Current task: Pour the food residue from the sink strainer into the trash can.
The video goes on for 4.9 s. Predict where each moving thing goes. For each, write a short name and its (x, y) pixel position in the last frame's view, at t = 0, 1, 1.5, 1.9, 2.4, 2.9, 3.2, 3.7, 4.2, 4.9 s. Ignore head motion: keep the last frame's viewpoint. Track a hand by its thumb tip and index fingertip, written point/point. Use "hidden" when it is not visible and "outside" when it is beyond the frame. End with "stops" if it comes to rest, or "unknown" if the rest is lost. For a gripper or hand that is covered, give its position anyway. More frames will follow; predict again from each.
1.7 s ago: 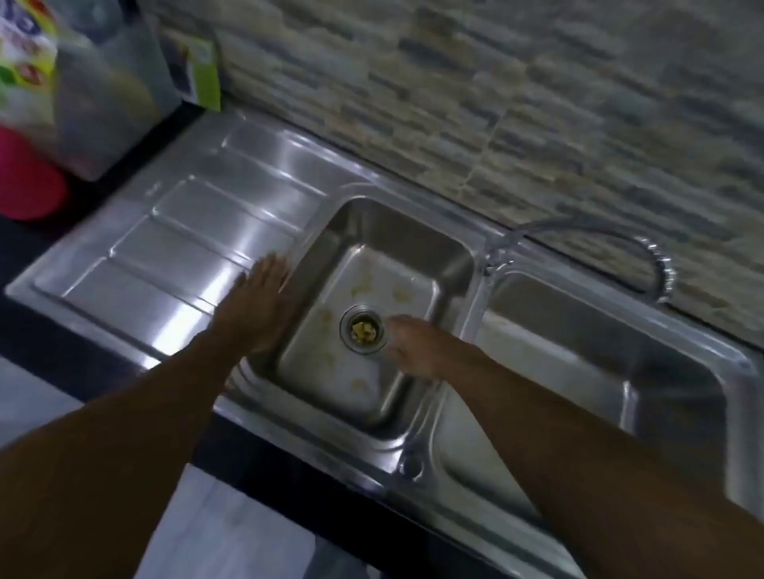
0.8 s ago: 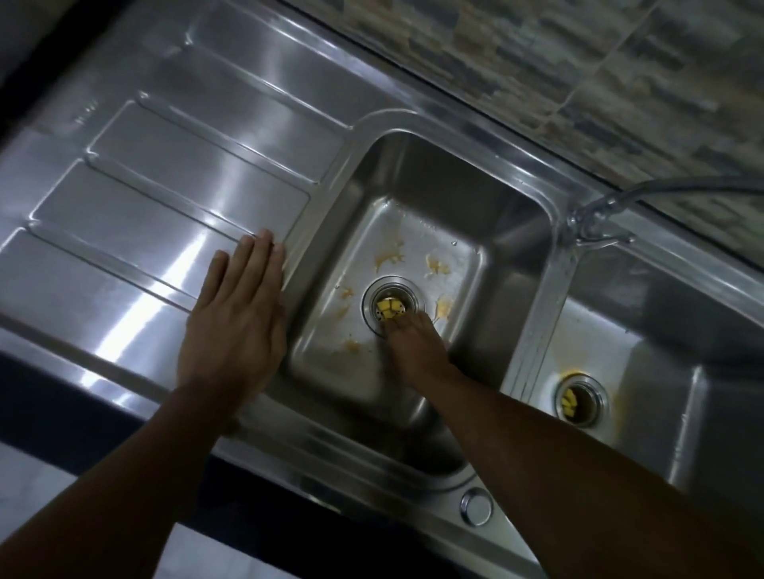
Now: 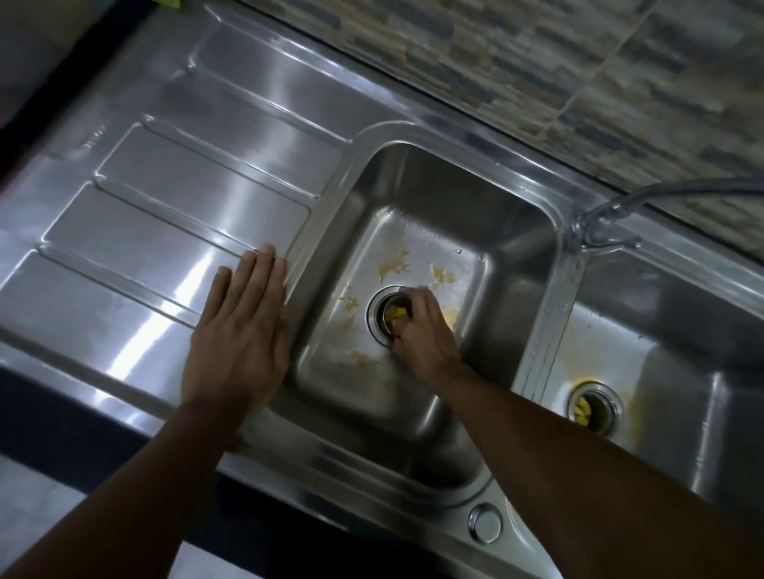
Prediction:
round metal sink strainer: (398, 314) (626, 396) (550, 426) (543, 416) (548, 419) stops
round metal sink strainer: (589, 411) (589, 411) (589, 411) (589, 411) (589, 411) (589, 411) (589, 409) (606, 429) (641, 468) (642, 471)
left hand: (287, 312)/(277, 261) (554, 411)/(543, 354) (587, 379)/(565, 324) (582, 378)/(569, 326) (591, 381)/(574, 325) (586, 386)/(570, 324) (585, 384)/(569, 324) (585, 382)/(568, 325) (587, 382)/(572, 325) (562, 378)/(565, 327)
right hand: (399, 339)/(398, 319) (622, 436)/(652, 367) (550, 455)/(567, 402) (540, 446)/(556, 396) (598, 440)/(603, 416) (589, 447)/(588, 426) (594, 441)/(594, 428) (602, 453)/(621, 429) (636, 493)/(664, 451) (664, 493)/(680, 456)

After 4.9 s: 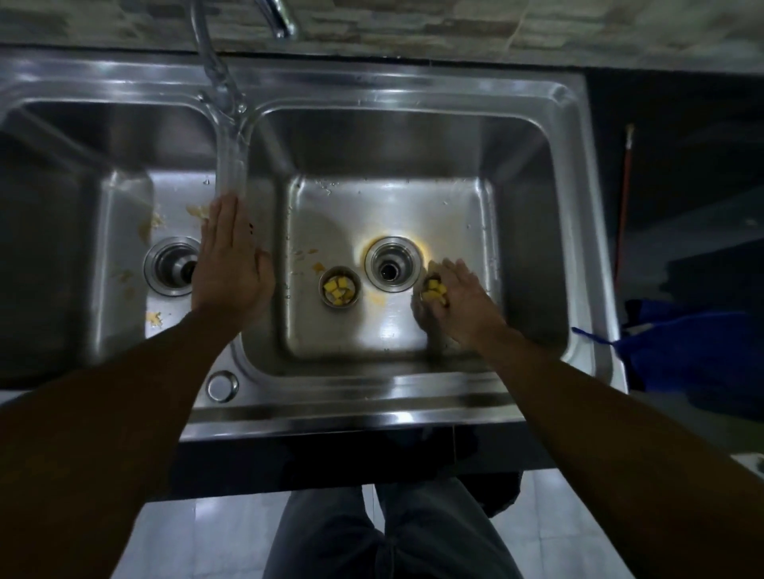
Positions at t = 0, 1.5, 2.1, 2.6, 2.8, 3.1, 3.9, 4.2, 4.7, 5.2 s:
round metal sink strainer: (340, 288) (340, 288) (340, 288) (340, 288) (340, 288) (343, 288) (344, 275) (357, 292) (581, 470) (541, 498)
thin red paintbrush: (623, 209) (617, 191) (460, 214) (419, 330) (406, 348) (403, 339) (400, 347) (446, 348) (709, 567) outside
left hand: (258, 245)/(235, 200) (421, 356)/(410, 322) (332, 347)/(326, 317) (318, 324)/(314, 280) (325, 320)/(317, 264) (340, 318)/(338, 259) (358, 305)/(339, 261) (376, 330)/(356, 272) (612, 533)/(593, 453) (552, 544)/(553, 480)
right hand: (429, 297)/(439, 262) (597, 216)/(622, 178) (457, 244)/(452, 226) (393, 316)/(383, 305) (385, 324)/(374, 321) (385, 316)/(373, 308) (383, 317)/(381, 313) (431, 311)/(420, 301) (708, 538)/(718, 508) outside

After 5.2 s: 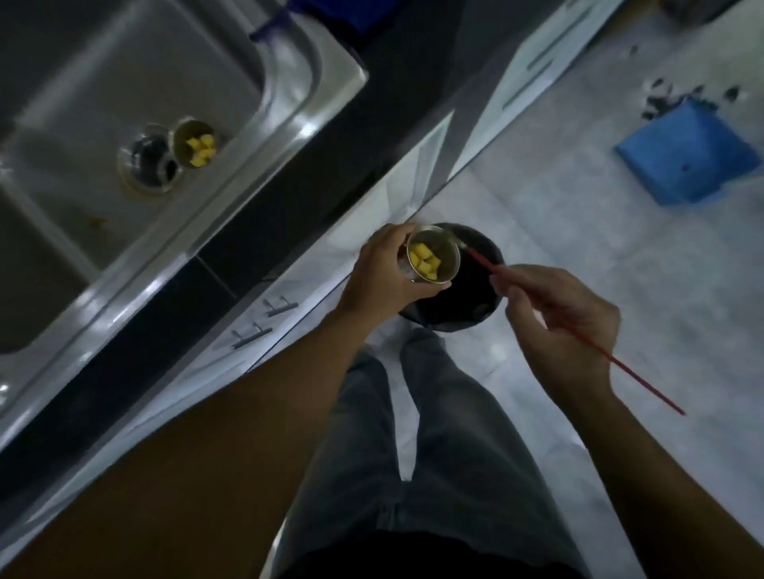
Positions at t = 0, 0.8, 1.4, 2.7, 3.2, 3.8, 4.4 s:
round metal sink strainer: (430, 255) (434, 264) (442, 267) (436, 275) stops
thin red paintbrush: (571, 330) (483, 301) (484, 310) (497, 305) stops
left hand: (449, 286)/(422, 229) (439, 283)/(434, 245) (445, 286)/(441, 247) (438, 293)/(438, 258) (440, 290)/(441, 261) stops
right hand: (516, 286)/(505, 271) (464, 282)/(459, 272) (462, 287)/(458, 279) (475, 291)/(472, 284) (476, 291)/(472, 284) (480, 286)/(474, 281) (478, 285)/(474, 278)

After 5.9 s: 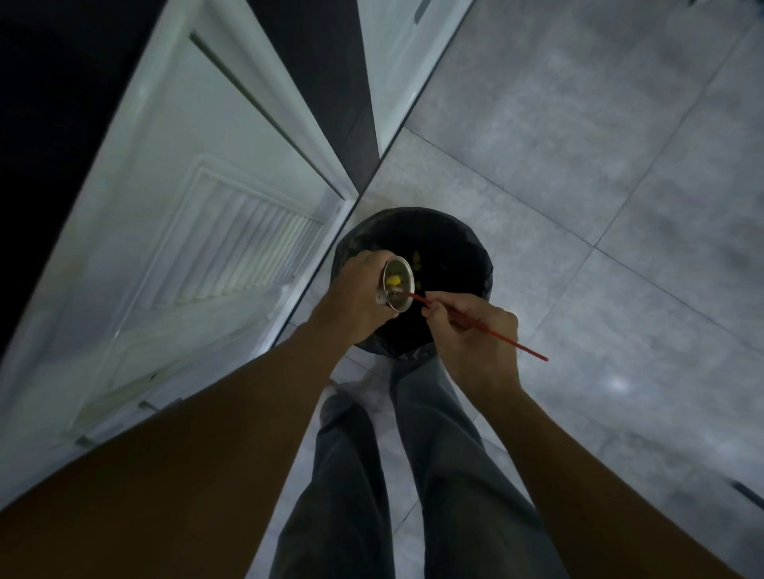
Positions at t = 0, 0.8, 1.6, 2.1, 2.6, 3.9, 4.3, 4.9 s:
round metal sink strainer: (396, 284) (393, 285) (399, 287) (398, 288) (392, 292) outside outside outside
thin red paintbrush: (473, 324) (470, 331) (468, 329) (479, 333) (542, 329) outside outside outside
left hand: (403, 311)/(392, 256) (398, 312)/(392, 261) (403, 308)/(397, 265) (404, 312)/(397, 259) (418, 321)/(382, 249) outside outside outside
right hand: (437, 301)/(426, 293) (435, 302)/(425, 294) (427, 300)/(415, 296) (438, 310)/(429, 300) (491, 301)/(482, 284) unknown

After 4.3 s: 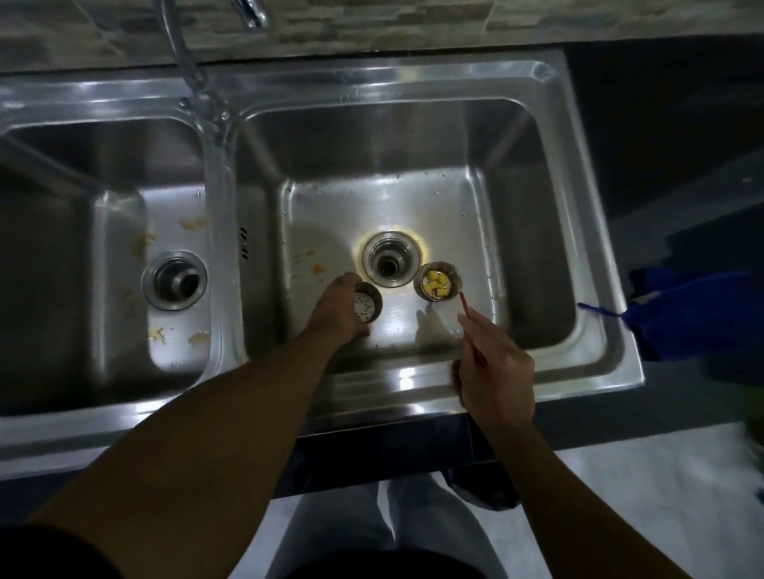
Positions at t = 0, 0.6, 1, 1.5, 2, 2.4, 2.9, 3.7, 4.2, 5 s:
round metal sink strainer: (438, 282) (438, 282) (443, 282) (426, 284) (587, 431) (605, 506) (553, 493) (515, 467) stops
thin red paintbrush: (475, 346) (478, 349) (483, 349) (482, 353) (742, 531) outside outside (576, 546) (569, 542) (568, 545)
left hand: (371, 330)/(359, 282) (424, 311)/(409, 258) (446, 304)/(442, 262) (430, 317)/(419, 251) (585, 477)/(587, 403) (591, 539)/(610, 481) (541, 515)/(561, 476) (504, 486)/(519, 454) stops
right hand: (473, 335)/(465, 319) (467, 340)/(466, 316) (470, 339)/(471, 319) (481, 335)/(474, 316) (731, 485)/(737, 462) outside (593, 545)/(596, 532) (565, 520)/(566, 511) (559, 518)/(558, 510) (556, 516)/(556, 507)

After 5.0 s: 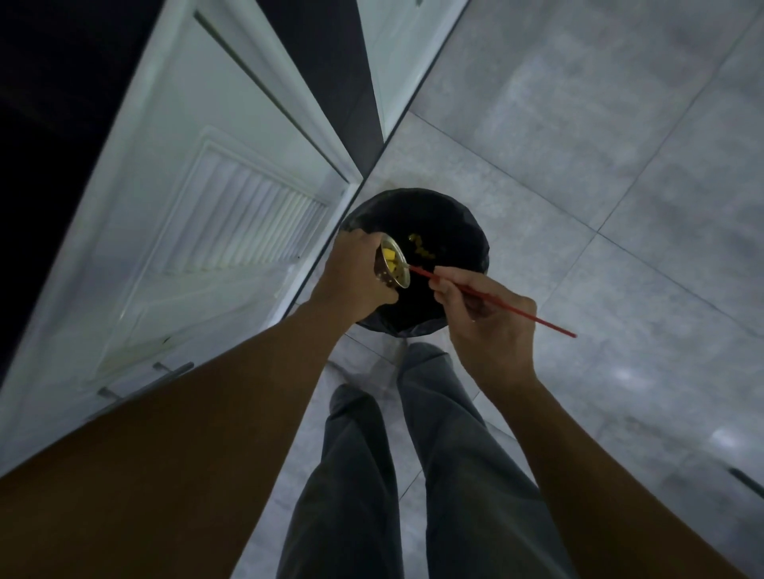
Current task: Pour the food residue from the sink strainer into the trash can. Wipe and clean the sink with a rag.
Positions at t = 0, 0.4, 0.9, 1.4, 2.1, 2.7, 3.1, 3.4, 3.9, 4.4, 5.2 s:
round metal sink strainer: (392, 261) (391, 260) (394, 263) (393, 261) (394, 270) (373, 283) hidden hidden outside outside outside
thin red paintbrush: (489, 300) (468, 285) (468, 296) (478, 302) (478, 301) (587, 291) hidden hidden hidden outside outside
left hand: (395, 295)/(381, 236) (394, 295)/(381, 231) (391, 292)/(387, 240) (390, 294)/(385, 237) (390, 299)/(390, 243) (381, 333)/(370, 247) unknown
right hand: (445, 282)/(442, 268) (432, 272)/(431, 259) (425, 284)/(423, 270) (432, 289)/(431, 275) (430, 290)/(428, 276) (534, 283)/(526, 271) unknown

